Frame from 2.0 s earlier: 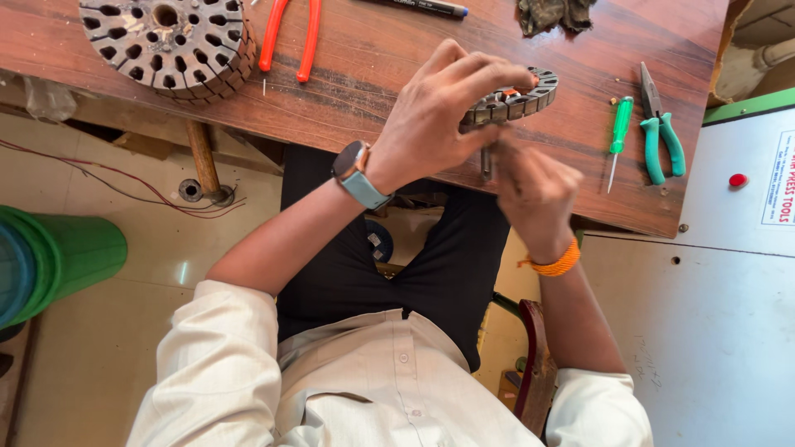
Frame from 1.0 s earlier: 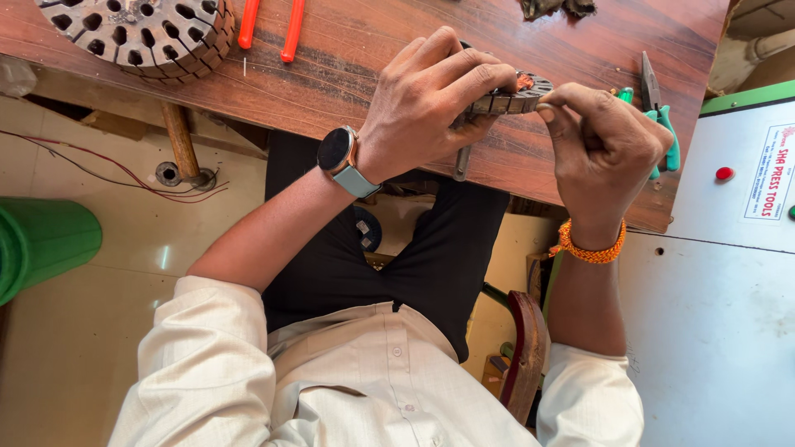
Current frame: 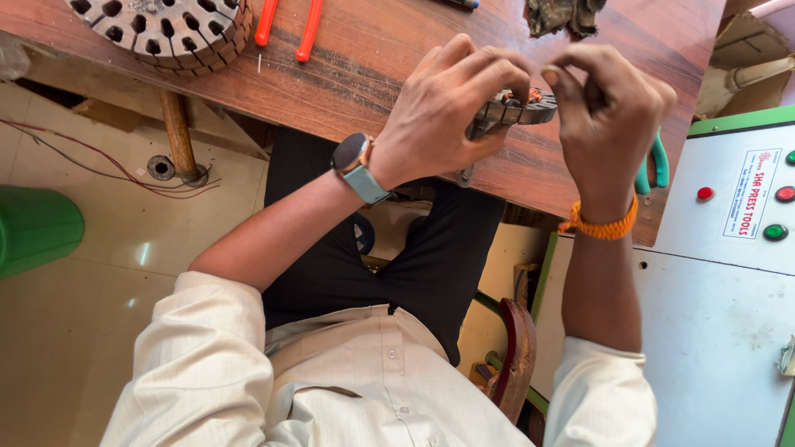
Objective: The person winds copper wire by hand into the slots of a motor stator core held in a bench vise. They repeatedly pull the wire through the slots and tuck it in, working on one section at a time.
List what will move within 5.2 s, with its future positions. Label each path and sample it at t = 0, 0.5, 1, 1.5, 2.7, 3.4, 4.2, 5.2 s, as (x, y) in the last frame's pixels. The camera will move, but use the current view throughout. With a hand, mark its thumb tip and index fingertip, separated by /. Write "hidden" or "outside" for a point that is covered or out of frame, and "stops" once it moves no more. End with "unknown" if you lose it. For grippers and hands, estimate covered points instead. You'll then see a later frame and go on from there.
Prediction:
left hand: (499, 121)/(522, 86) (510, 93)/outside (514, 99)/(526, 65) (506, 125)/(525, 86) (499, 125)/(522, 95) (511, 97)/outside (516, 129)/(541, 88) (502, 134)/(527, 94)
right hand: (554, 61)/(557, 66) (531, 67)/(538, 75) (489, 153)/(487, 158) (568, 137)/(573, 143) (578, 58)/(584, 64) (522, 101)/(534, 99) (547, 157)/(554, 156) (564, 78)/(576, 84)

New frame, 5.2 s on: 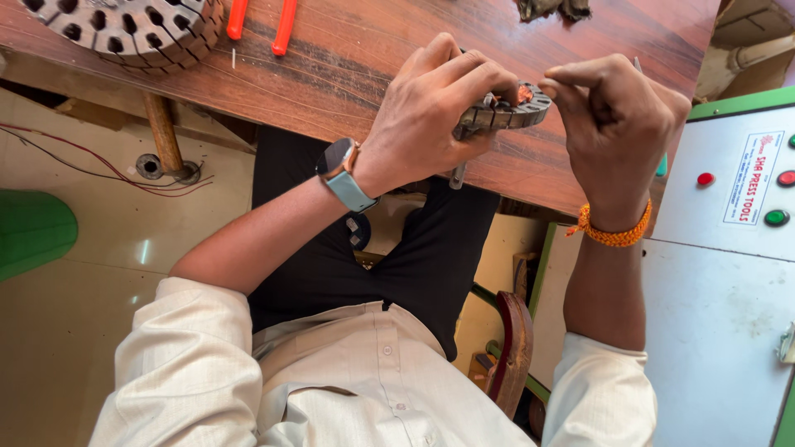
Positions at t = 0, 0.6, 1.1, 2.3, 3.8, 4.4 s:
slotted stator core with shaft and copper winding: (499, 109) (474, 112) (472, 117) (492, 103) (490, 86) (481, 65)
left hand: (488, 127)/(512, 86) (479, 96)/outside (477, 98)/(490, 49) (488, 116)/(508, 77) (478, 90)/(507, 63) (500, 47)/(491, 39)
right hand: (551, 67)/(564, 73) (500, 113)/(512, 114) (470, 151)/(474, 153) (531, 150)/(540, 151) (529, 24)/(547, 32) (530, 22)/(543, 25)

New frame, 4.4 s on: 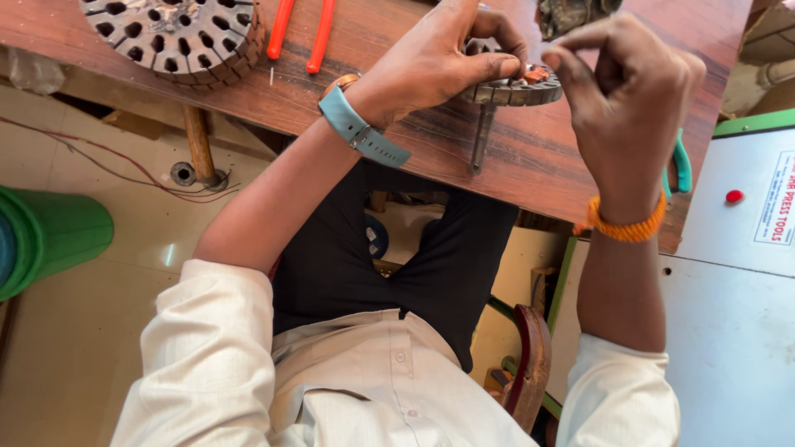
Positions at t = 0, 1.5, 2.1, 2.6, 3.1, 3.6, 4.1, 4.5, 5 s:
left hand: (523, 67)/(514, 59) (493, 103)/(526, 70) (492, 100)/(527, 71) (506, 64)/outside (516, 85)/(523, 55) (503, 105)/(528, 69) (512, 123)/(522, 62) (495, 71)/outside (515, 117)/(533, 56)
right hand: (553, 44)/(565, 47) (556, 68)/(563, 83) (586, 45)/(587, 47) (529, 36)/(546, 38) (497, 134)/(496, 137) (572, 119)/(579, 130) (562, 17)/(560, 23) (525, 59)/(538, 56) (502, 149)/(499, 147)

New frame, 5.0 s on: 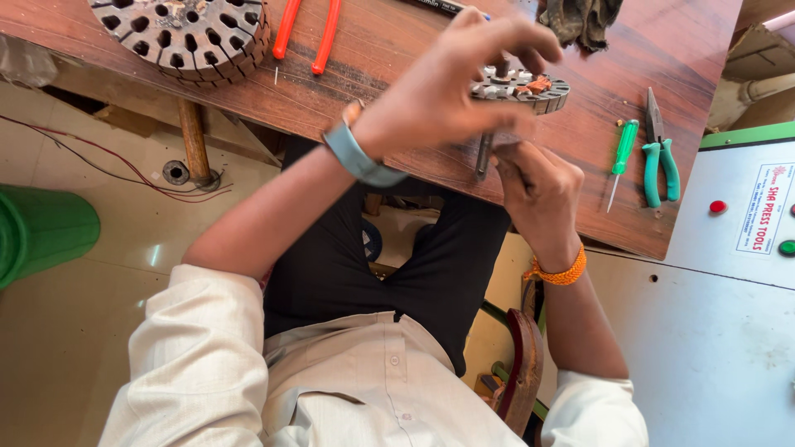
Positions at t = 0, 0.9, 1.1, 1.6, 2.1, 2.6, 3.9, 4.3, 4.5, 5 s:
left hand: (518, 124)/(538, 65) (505, 117)/(532, 79) (502, 113)/(532, 79) (520, 77)/outside (518, 83)/(535, 53) (514, 116)/(551, 76) (498, 116)/(531, 87) (516, 124)/(523, 38) (524, 70)/outside (502, 89)/(518, 59)
right hand: (503, 154)/(500, 153) (567, 66)/(579, 76) (590, 54)/(599, 61) (540, 54)/(550, 57) (527, 127)/(530, 131) (579, 139)/(585, 142) (565, 81)/(578, 98) (547, 35)/(551, 37) (542, 34)/(547, 35) (515, 115)/(525, 120)

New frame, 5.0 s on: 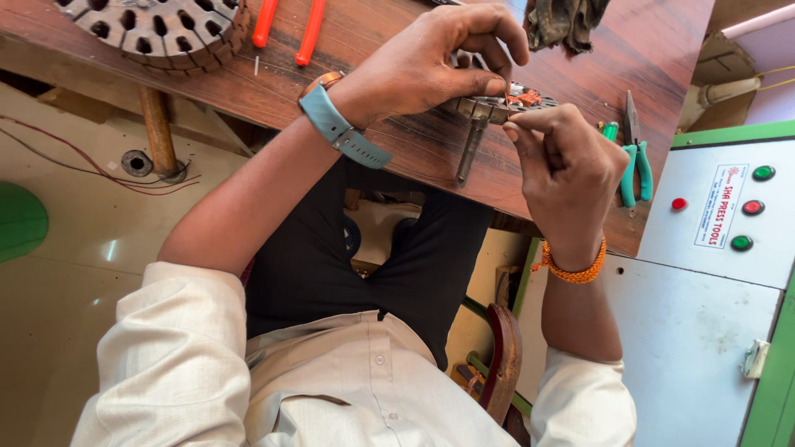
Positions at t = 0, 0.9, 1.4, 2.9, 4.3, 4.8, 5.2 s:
left hand: (500, 90)/(517, 60) (497, 118)/(527, 89) (496, 119)/(520, 88) (509, 128)/(531, 92) (500, 82)/(529, 40) (505, 124)/(528, 89) (488, 116)/(527, 92)
right hand: (513, 118)/(523, 123) (566, 123)/(574, 125) (560, 95)/(571, 96) (524, 161)/(519, 158) (518, 103)/(528, 103) (495, 169)/(490, 167) (569, 128)/(580, 134)

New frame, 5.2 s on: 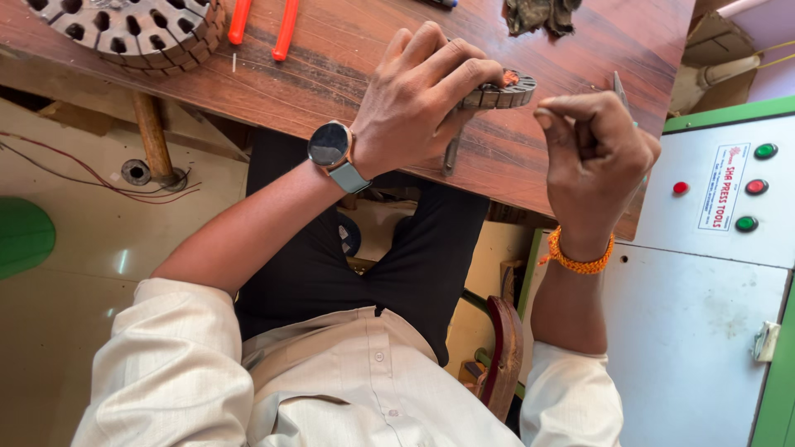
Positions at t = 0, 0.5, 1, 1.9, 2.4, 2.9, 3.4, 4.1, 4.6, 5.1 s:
left hand: (464, 99)/(497, 70) (469, 102)/(494, 64) (474, 57)/outside (494, 69)/(495, 48) (477, 109)/(503, 64) (481, 106)/(502, 67) (486, 74)/outside (497, 116)/(528, 66) (470, 113)/(498, 82) (472, 112)/(501, 73)
right hand: (543, 104)/(554, 110) (546, 58)/(555, 66) (504, 19)/(509, 27) (490, 124)/(503, 127) (544, 132)/(552, 135) (550, 43)/(560, 46) (513, 68)/(526, 71) (530, 139)/(525, 136) (534, 106)/(544, 103) (531, 97)/(541, 99)

